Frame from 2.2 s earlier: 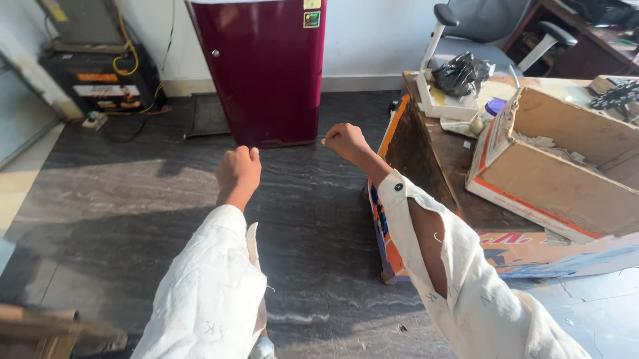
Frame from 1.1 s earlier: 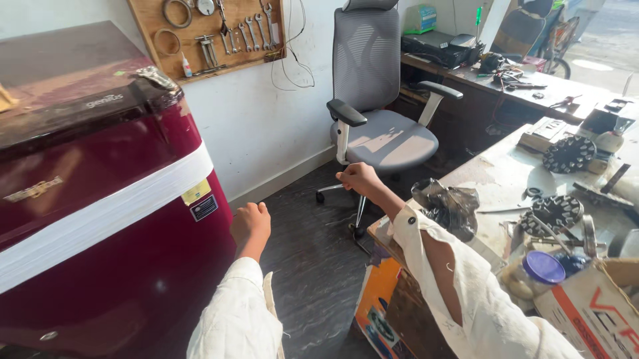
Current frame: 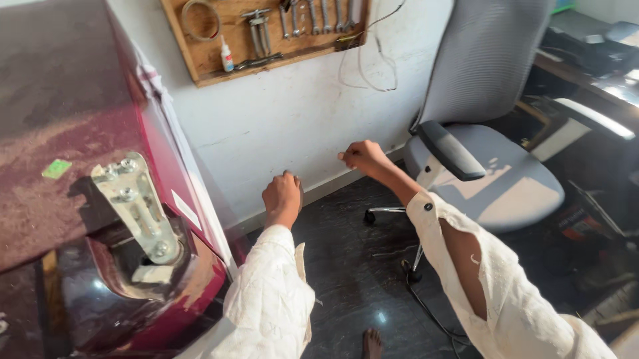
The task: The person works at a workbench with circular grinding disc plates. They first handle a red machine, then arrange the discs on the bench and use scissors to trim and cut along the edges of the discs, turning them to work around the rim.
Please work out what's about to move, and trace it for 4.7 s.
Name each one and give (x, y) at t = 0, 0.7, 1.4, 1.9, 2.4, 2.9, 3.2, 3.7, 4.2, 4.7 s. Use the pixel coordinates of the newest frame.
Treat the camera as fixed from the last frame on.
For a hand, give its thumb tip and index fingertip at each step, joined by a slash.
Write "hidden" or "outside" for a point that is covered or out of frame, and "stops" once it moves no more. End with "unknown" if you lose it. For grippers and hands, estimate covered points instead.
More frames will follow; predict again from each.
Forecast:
left hand: (297, 177)/(292, 184) (309, 137)/(305, 146) (537, 133)/(524, 143) outside outside outside outside outside outside outside
right hand: (338, 156)/(348, 164) (362, 125)/(368, 134) (614, 176)/(612, 190) outside outside outside outside outside outside outside

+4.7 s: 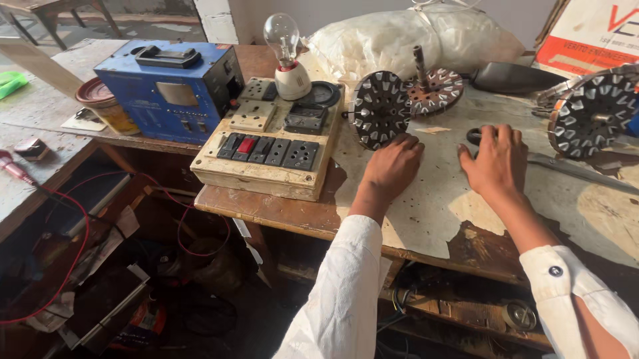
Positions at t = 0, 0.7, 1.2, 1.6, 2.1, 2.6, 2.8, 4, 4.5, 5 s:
black-handled metal scissors: (544, 162) (544, 162) (544, 162) (544, 162) (549, 168) (537, 164) (541, 164) (532, 157) (541, 165) (557, 166)
left hand: (418, 155)/(419, 151) (423, 167)/(426, 148) (429, 158)/(426, 154) (451, 158)/(451, 148) (450, 155)/(462, 143) (460, 148)/(464, 135) (461, 150)/(475, 132) (458, 133)/(457, 132) (465, 126)/(469, 101) (458, 128)/(464, 125)
right hand: (454, 146)/(475, 133) (448, 156)/(459, 150) (455, 155)/(454, 144) (469, 159)/(471, 135) (469, 139)/(467, 129) (479, 135)/(473, 124) (481, 138)/(478, 117) (461, 138)/(463, 132) (489, 136)/(485, 129) (464, 149)/(476, 119)

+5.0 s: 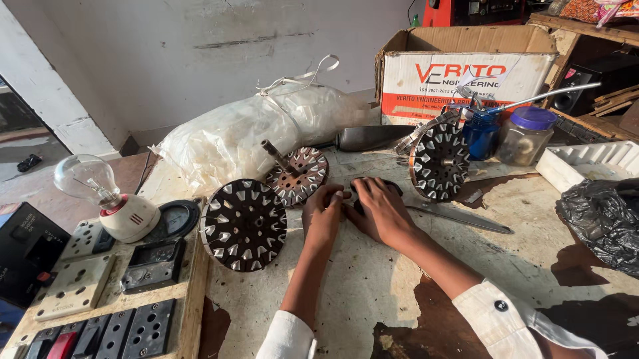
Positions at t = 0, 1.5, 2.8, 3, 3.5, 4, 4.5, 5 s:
brownish slotted disc with shaft: (298, 176) (301, 169) (338, 189) stops
left hand: (341, 187)/(346, 182) (311, 189)/(302, 170) (344, 202)/(347, 182) (335, 200)/(343, 182) (334, 198)/(336, 178) (330, 194)/(333, 179) (332, 191)/(330, 184) (335, 185)/(330, 179)
right hand: (355, 205)/(352, 174) (353, 205)/(347, 177) (364, 196)/(356, 176) (355, 203)/(358, 180) (361, 199)/(362, 187) (356, 203)/(359, 180) (356, 199)/(356, 185) (362, 201)/(354, 178)

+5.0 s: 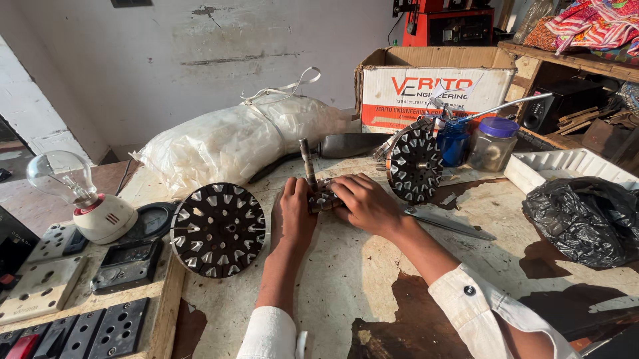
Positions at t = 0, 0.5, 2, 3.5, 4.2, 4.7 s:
left hand: (314, 193)/(309, 187) (310, 205)/(304, 192) (317, 216)/(317, 190) stops

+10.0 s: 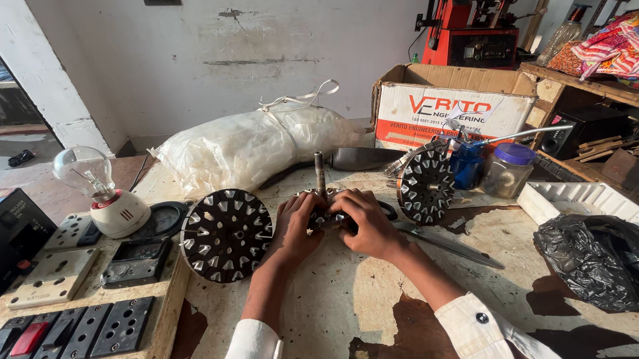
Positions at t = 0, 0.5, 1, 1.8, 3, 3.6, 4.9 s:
black-handled metal scissors: (417, 230) (417, 230) (417, 230) (419, 236) (401, 214) (367, 201) (323, 187)
brownish slotted disc with shaft: (323, 209) (324, 213) (322, 210) (319, 211) (298, 202) (296, 202) (302, 203)
left hand: (319, 230)/(322, 208) (327, 241)/(327, 211) (317, 204)/(309, 182) (315, 195)/(306, 191) (294, 189)/(291, 184) (294, 186)/(284, 169) (307, 190)/(298, 186)
right hand: (345, 229)/(336, 211) (331, 240)/(338, 225) (347, 217)/(339, 211) (376, 207)/(377, 187) (382, 237)/(380, 232) (383, 218)/(383, 219) (352, 215)/(341, 201)

